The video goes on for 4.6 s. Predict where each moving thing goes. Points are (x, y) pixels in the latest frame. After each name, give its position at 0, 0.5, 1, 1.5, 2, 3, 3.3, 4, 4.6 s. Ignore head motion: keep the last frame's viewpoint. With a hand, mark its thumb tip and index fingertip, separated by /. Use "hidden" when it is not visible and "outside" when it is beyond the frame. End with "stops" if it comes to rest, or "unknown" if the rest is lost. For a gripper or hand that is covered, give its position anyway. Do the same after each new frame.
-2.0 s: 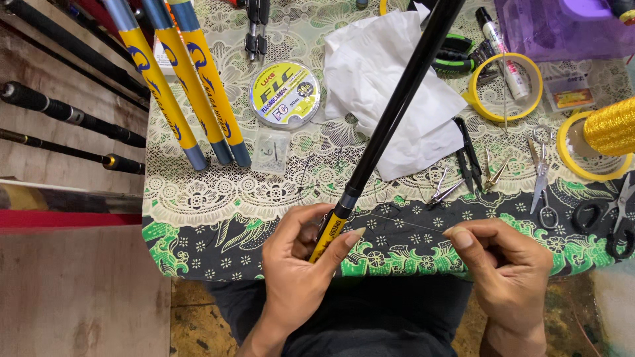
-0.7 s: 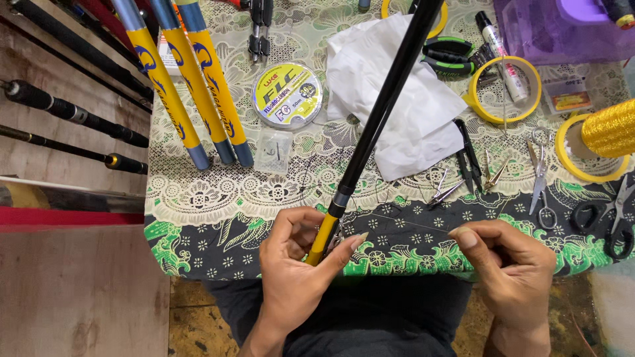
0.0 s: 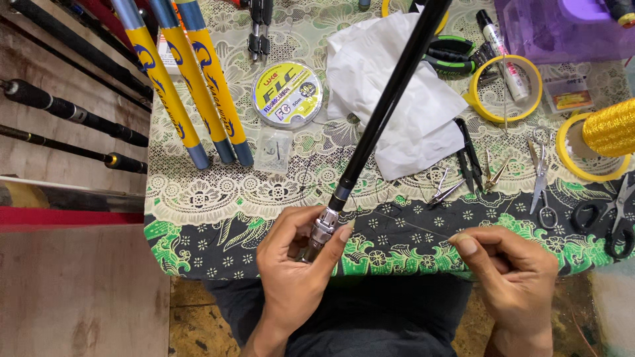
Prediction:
black and yellow fishing rod: (368, 142) (360, 145) (376, 149) (389, 152) (398, 152) (382, 152) (397, 155) (400, 159) (416, 158)
thin gold thread: (407, 223) (409, 229) (407, 227) (403, 228) (405, 230) (405, 226) (406, 229) (404, 233) (402, 236)
left hand: (348, 229)/(331, 213) (348, 233)/(316, 219) (338, 236)/(340, 216) (358, 243)/(343, 226) (378, 251)/(363, 236) (362, 241)/(337, 227) (350, 242)/(354, 218) (354, 244)/(371, 241) (383, 260)/(364, 245)
right hand: (463, 238)/(457, 240) (468, 250)/(463, 251) (463, 237)/(459, 237) (459, 239)/(454, 242) (450, 240)/(445, 244) (459, 240)/(454, 243) (458, 240)/(452, 243) (448, 243)/(444, 245) (445, 243)/(442, 244)

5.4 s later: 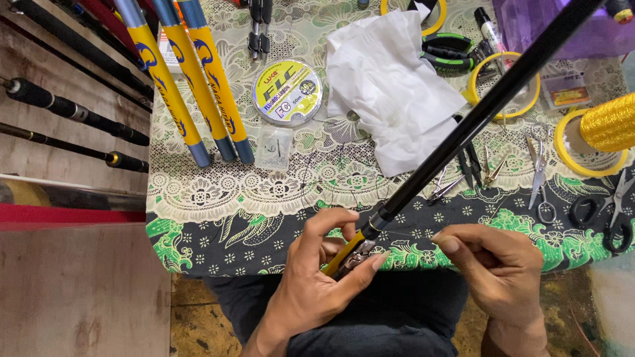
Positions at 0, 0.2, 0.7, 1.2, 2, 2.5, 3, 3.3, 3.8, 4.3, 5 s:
black and yellow fishing rod: (446, 152) (430, 152) (421, 152) (408, 150) (420, 159) (415, 165) (404, 159) (404, 160) (410, 164) (413, 169) (405, 171)
left hand: (380, 262)/(357, 217) (377, 253)/(364, 219) (373, 248)/(362, 221) (374, 247)/(354, 209) (388, 260)/(359, 236) (382, 253)/(366, 237) (369, 239)/(358, 220) (368, 241)/(359, 222) (375, 252)/(358, 213) (385, 256)/(372, 244) (396, 250)/(389, 241)
right hand: (444, 240)/(440, 241) (442, 239)/(440, 242) (439, 242)/(436, 245) (425, 254)/(424, 257) (433, 242)/(428, 249) (430, 240)/(426, 245) (427, 242)/(424, 249) (426, 243)/(423, 248) (425, 244)/(422, 247) (423, 243)/(422, 251) (419, 240)/(418, 246)

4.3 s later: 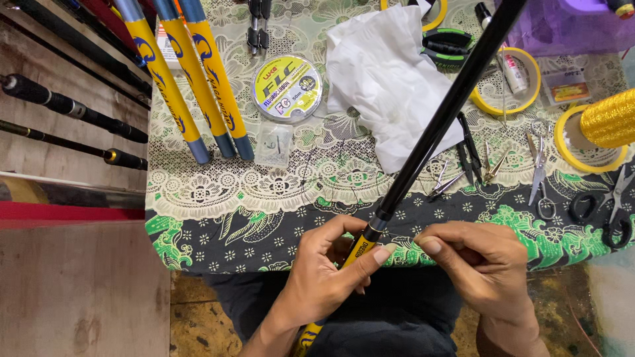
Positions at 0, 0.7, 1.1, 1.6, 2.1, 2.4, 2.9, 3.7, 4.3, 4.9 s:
black and yellow fishing rod: (414, 165) (406, 167) (398, 170) (402, 171) (406, 171) (404, 172) (403, 171) (405, 172) (408, 174) (390, 178)
thin gold thread: (398, 234) (396, 232) (395, 230) (395, 228) (399, 230) (396, 229) (398, 227) (396, 228) (402, 232) (379, 231)
left hand: (386, 253)/(373, 240) (398, 246)/(390, 238) (400, 245)/(388, 234) (400, 230)/(393, 229) (405, 239)/(396, 231) (403, 232)/(395, 234) (403, 234)/(395, 223) (403, 230)/(396, 231) (405, 233)/(398, 239) (387, 232)/(387, 224)
right hand: (424, 239)/(423, 247) (420, 237)/(419, 242) (420, 235)/(419, 241) (419, 232)/(418, 241) (422, 235)/(421, 241) (420, 234)/(419, 242) (422, 232)/(421, 238) (421, 234)/(422, 242) (421, 234)/(422, 240) (391, 242)/(382, 228)

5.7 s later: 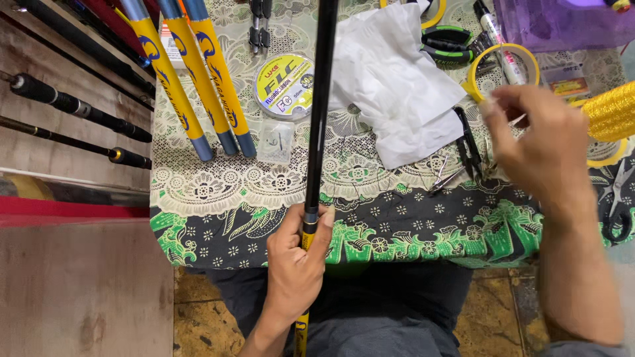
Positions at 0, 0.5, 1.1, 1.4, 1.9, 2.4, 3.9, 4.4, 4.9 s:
black and yellow fishing rod: (315, 174) (278, 170) (275, 170) (273, 168) (273, 169) (276, 170) (317, 171) (318, 172) (310, 175)
thin metal needle tool: (501, 77) (497, 72) (328, 108) (306, 110) (307, 111) (308, 112) (347, 228) stops
left hand: (331, 216)/(330, 224) (302, 209)/(303, 213) (296, 200)/(296, 205) (295, 202)/(295, 206) (294, 201)/(294, 207) (295, 202)/(296, 208) (328, 204)/(328, 209) (330, 206)/(328, 213) (324, 212)/(324, 212)
right hand: (485, 106)/(494, 97) (501, 86)/(514, 89) (362, 115)/(367, 118) (337, 120)/(343, 124) (338, 118)/(346, 124) (340, 119)/(347, 125) (395, 242)/(398, 235) (392, 241)/(395, 236) (390, 244)/(390, 239)

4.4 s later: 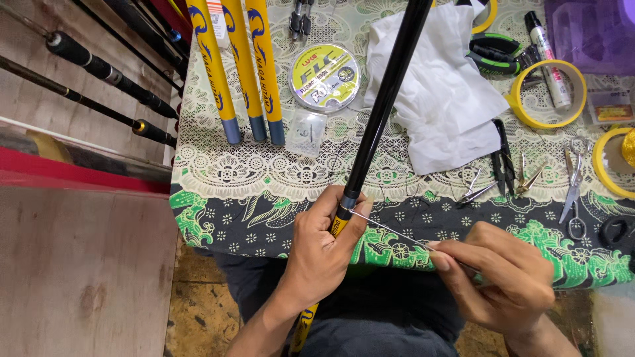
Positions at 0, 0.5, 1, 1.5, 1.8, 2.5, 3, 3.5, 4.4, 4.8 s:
black and yellow fishing rod: (359, 169) (350, 171) (314, 172) (337, 174) (338, 170) (351, 165) (391, 164) (413, 161) (419, 162) (420, 162)
thin metal needle tool: (397, 233) (393, 236) (529, 167) (547, 79) (552, 79) (552, 98) (570, 95) stops
metal nail clipper: (527, 178) (527, 178) (527, 178) (527, 178) (527, 178) (527, 178) (527, 178) (535, 181) (572, 175) (573, 184)
left hand: (370, 206)/(364, 213) (362, 211)/(360, 211) (330, 219)/(328, 229) (343, 247)/(338, 256) (347, 245)/(341, 255) (361, 217)/(357, 224) (394, 211)/(388, 217) (414, 200)/(410, 205) (426, 185)/(418, 195) (430, 182)/(424, 191)
right hand: (433, 250)/(436, 245) (431, 253)/(430, 248) (538, 153)/(540, 166) (541, 92)/(549, 102) (545, 97)/(545, 105) (544, 83)/(563, 94) (545, 144)/(555, 145) (524, 181)/(534, 171) (564, 193)/(569, 187) (567, 206)/(571, 181)

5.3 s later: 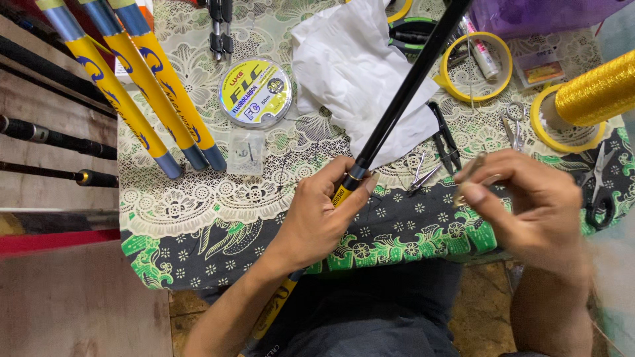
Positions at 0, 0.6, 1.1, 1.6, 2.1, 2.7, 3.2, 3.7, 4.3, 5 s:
black and yellow fishing rod: (359, 169) (370, 174) (375, 173) (377, 172) (375, 171) (378, 171) (378, 164) (379, 152) stops
metal nail clipper: (470, 174) (417, 171) (432, 174) (431, 178) (426, 188) (426, 192) (431, 181) (419, 170) (410, 174) (407, 178)
left hand: (374, 185)/(367, 194) (380, 190)/(380, 193) (395, 198)/(380, 179) (399, 205)/(381, 170) (391, 203)/(390, 188) (388, 201)/(390, 196) (398, 190)/(391, 195) (403, 177)/(406, 176) (397, 183)/(406, 177) (395, 186)/(399, 184)
right hand: (463, 187)/(468, 191) (371, 184)/(408, 177) (436, 181)/(431, 177) (445, 184)/(430, 179) (431, 206)/(471, 173) (413, 215)/(456, 196) (421, 202)/(472, 175) (409, 195)/(460, 176) (399, 194)/(449, 180) (402, 195)/(443, 182)

